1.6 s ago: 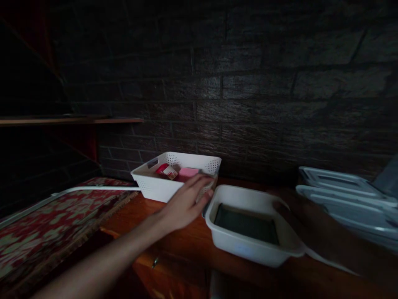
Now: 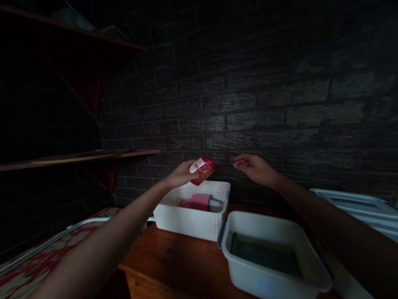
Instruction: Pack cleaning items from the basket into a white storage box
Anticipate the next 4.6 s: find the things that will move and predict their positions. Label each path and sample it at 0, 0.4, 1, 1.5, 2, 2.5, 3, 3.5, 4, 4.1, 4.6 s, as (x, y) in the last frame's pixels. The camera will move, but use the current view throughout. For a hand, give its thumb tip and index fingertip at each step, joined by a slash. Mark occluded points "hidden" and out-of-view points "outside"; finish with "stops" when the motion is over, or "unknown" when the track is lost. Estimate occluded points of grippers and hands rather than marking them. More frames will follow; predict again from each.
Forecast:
red roll of trash bags with white label: (202, 169) (255, 174) (261, 179) (268, 183) (269, 184) (267, 184) (266, 184) (264, 182) stops
left hand: (204, 174)/(202, 167) (261, 170)/(260, 162) (273, 178)/(256, 159) (270, 179)/(257, 156) (271, 180)/(258, 157) (274, 183)/(256, 157) (270, 181)/(255, 158) (268, 177)/(254, 157) (267, 177)/(258, 160) (270, 178)/(258, 160) (271, 181)/(257, 160)
right hand: (235, 166)/(233, 163) (272, 173)/(264, 154) (275, 175)/(268, 163) (288, 183)/(285, 163) (286, 183)/(283, 162) (284, 183)/(283, 163) (283, 185)/(283, 161) (280, 184)/(279, 158) (280, 184)/(278, 161) (280, 184)/(280, 164) (282, 185)/(281, 164)

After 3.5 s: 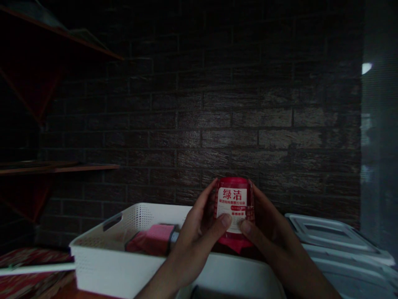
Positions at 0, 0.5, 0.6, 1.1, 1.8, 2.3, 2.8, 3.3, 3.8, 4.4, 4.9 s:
red roll of trash bags with white label: (234, 213) (233, 211) (234, 211) (234, 211) (233, 209) (232, 211) (224, 209) (224, 208) stops
left hand: (229, 213)/(218, 182) (229, 212)/(222, 185) (232, 215)/(223, 186) (234, 218)/(222, 186) (232, 214)/(222, 183) (218, 203)/(220, 187) (223, 207)/(218, 186) (214, 203)/(217, 186) (215, 202)/(215, 183) (222, 209)/(217, 183) (229, 218)/(219, 184)
right hand: (245, 223)/(247, 185) (245, 222)/(245, 188) (247, 222)/(249, 191) (248, 223)/(249, 192) (247, 221)/(245, 192) (241, 229)/(244, 192) (247, 221)/(240, 191) (242, 219)/(238, 191) (238, 224)/(239, 191) (247, 213)/(236, 188) (240, 216)/(237, 193)

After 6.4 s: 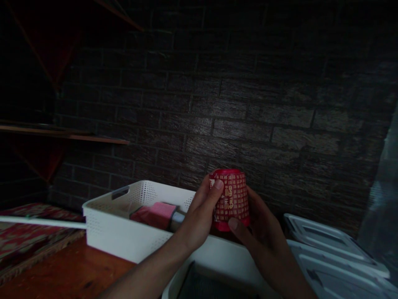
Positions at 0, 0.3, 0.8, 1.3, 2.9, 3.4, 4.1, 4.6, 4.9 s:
red roll of trash bags with white label: (229, 199) (230, 199) (233, 196) stops
left hand: (220, 181)/(225, 174) (218, 180)/(225, 173) (221, 183)/(223, 169) (234, 198)/(218, 167) unknown
right hand: (235, 218)/(241, 185) (237, 215)/(240, 187) (245, 208)/(245, 185) (241, 210)/(251, 183) (245, 213)/(247, 186) (243, 212)/(250, 183) (240, 214)/(249, 183) (240, 212)/(245, 184) (240, 214)/(246, 185)

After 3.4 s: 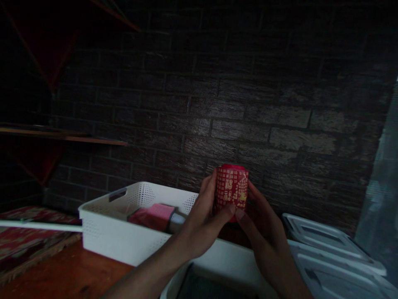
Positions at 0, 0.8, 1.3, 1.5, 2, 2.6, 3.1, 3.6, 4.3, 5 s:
left hand: (235, 202)/(228, 169) (238, 203)/(225, 167) (234, 198)/(223, 172) (228, 194)/(227, 173) (237, 201)/(229, 170) (226, 189)/(221, 169) (230, 193)/(228, 176) (229, 189)/(216, 168) (231, 186)/(233, 177) (233, 192)/(233, 178)
right hand: (241, 213)/(248, 183) (238, 214)/(247, 184) (238, 212)/(243, 184) (238, 215)/(244, 186) (241, 209)/(245, 185) (245, 207)/(247, 183) (240, 209)/(245, 188) (243, 210)/(245, 188) (253, 204)/(248, 183) (241, 215)/(242, 187)

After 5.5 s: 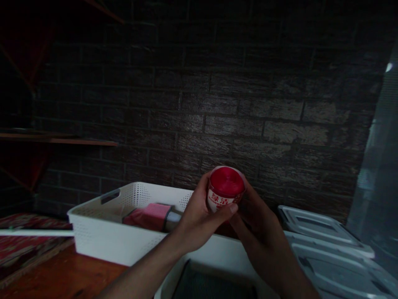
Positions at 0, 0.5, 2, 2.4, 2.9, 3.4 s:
red roll of trash bags with white label: (225, 190) (231, 211) (236, 217) (238, 219) (236, 207) (239, 196)
left hand: (239, 207)/(224, 171) (226, 237)/(230, 181) (235, 246)/(240, 184) (239, 239)/(242, 186) (242, 243)/(235, 175) (234, 225)/(232, 174)
right hand: (232, 212)/(239, 176) (234, 223)/(240, 179) (238, 227)/(240, 181) (240, 223)/(241, 179) (239, 228)/(244, 179) (240, 223)/(249, 173)

